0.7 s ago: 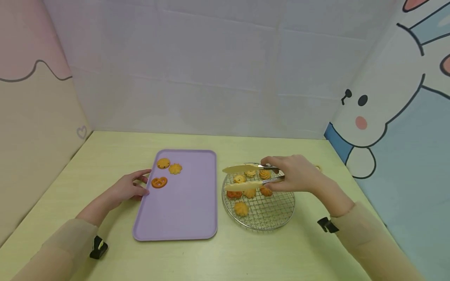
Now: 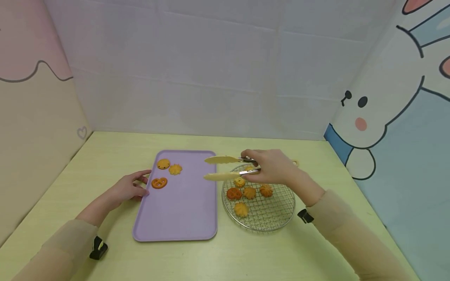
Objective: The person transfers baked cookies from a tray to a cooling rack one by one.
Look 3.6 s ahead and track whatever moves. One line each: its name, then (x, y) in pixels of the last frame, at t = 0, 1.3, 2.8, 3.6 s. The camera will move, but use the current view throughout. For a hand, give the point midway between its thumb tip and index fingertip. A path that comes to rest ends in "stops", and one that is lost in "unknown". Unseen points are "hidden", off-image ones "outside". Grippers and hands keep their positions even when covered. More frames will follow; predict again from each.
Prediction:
metal tongs with yellow tips: (247, 166) (216, 163) (203, 163) (204, 162)
right hand: (241, 167) (209, 165) (197, 165) (197, 164)

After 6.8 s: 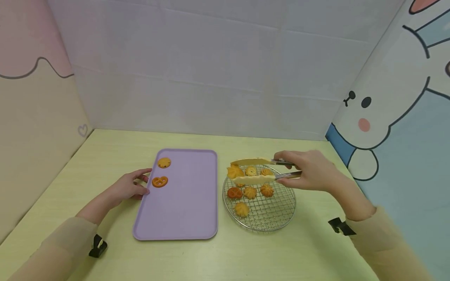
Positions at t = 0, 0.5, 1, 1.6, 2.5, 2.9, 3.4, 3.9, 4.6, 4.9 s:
metal tongs with yellow tips: (279, 169) (294, 181) (298, 193) (298, 199) (298, 197) (295, 189) (283, 178) (267, 166) (247, 160) (235, 158)
yellow flower-shaped cookie: (235, 172) (250, 186) (257, 195) (259, 204) stops
left hand: (150, 181) (149, 178) (149, 177) (149, 177) (149, 177) (149, 177) (149, 177) (149, 171) (150, 172) (151, 168)
right hand: (275, 171) (288, 183) (293, 193) (290, 201) (290, 198) (288, 189) (278, 180) (263, 168) (242, 162) (231, 159)

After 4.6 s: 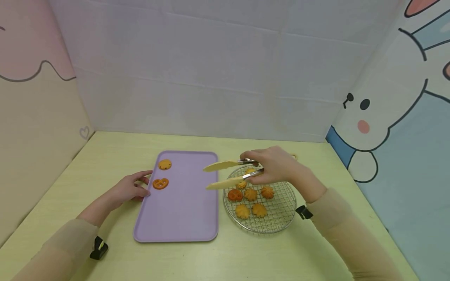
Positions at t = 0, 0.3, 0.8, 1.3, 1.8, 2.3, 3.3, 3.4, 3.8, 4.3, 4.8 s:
metal tongs with yellow tips: (247, 169) (236, 167) (222, 167) (209, 172) (200, 169) (198, 174) (190, 174) (190, 174) (192, 174) (200, 170) (210, 164)
brown pretzel-shaped cookie: (160, 183) (160, 183) (160, 183) (160, 183) (160, 183) (160, 183) (157, 183) (157, 183) (160, 183) (167, 179) (175, 171)
right hand: (243, 171) (232, 169) (217, 169) (204, 173) (195, 171) (192, 175) (185, 175) (185, 175) (187, 175) (195, 172) (205, 164)

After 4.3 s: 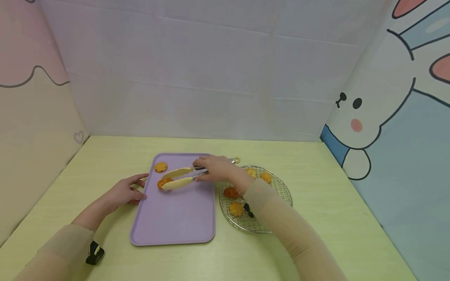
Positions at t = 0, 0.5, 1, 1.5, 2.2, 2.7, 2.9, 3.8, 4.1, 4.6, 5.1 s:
metal tongs with yellow tips: (198, 173) (208, 166) (221, 158) (240, 157) (267, 159) (285, 163) (292, 167) (309, 187) (310, 195) (309, 200) (309, 200)
brown pretzel-shaped cookie: (165, 183) (173, 174) (185, 167) (202, 166) (226, 166) (243, 170) (249, 172) (267, 193) (270, 201) (270, 207) (270, 209)
right hand: (193, 174) (202, 166) (216, 160) (234, 158) (262, 161) (280, 166) (286, 170) (303, 190) (304, 197) (302, 202) (303, 203)

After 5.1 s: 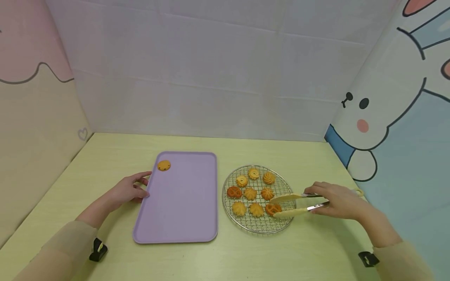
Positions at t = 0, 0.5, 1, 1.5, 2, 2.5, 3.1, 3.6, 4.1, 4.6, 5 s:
metal tongs with yellow tips: (313, 201) (312, 196) (307, 185) (297, 174) (280, 166) (261, 160) (242, 158) (226, 156) (212, 157) (206, 162) (201, 164)
right hand: (306, 204) (305, 197) (301, 187) (290, 177) (274, 169) (255, 162) (235, 160) (220, 157) (206, 159) (199, 164) (194, 164)

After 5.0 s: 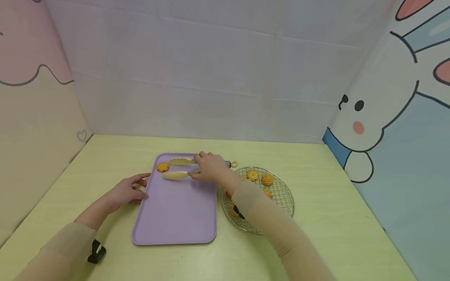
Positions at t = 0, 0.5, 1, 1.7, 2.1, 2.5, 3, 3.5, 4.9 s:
metal tongs with yellow tips: (198, 167) (194, 167) (191, 168) (196, 164) (205, 161) (216, 157) (226, 155) (236, 153) (287, 160)
round chocolate chip cookie: (163, 167) (163, 167) (163, 167) (164, 165) (172, 162) (181, 159) (189, 156) (195, 156) (241, 159)
right hand: (192, 167) (186, 166) (183, 167) (188, 164) (197, 161) (208, 158) (218, 155) (227, 155) (282, 162)

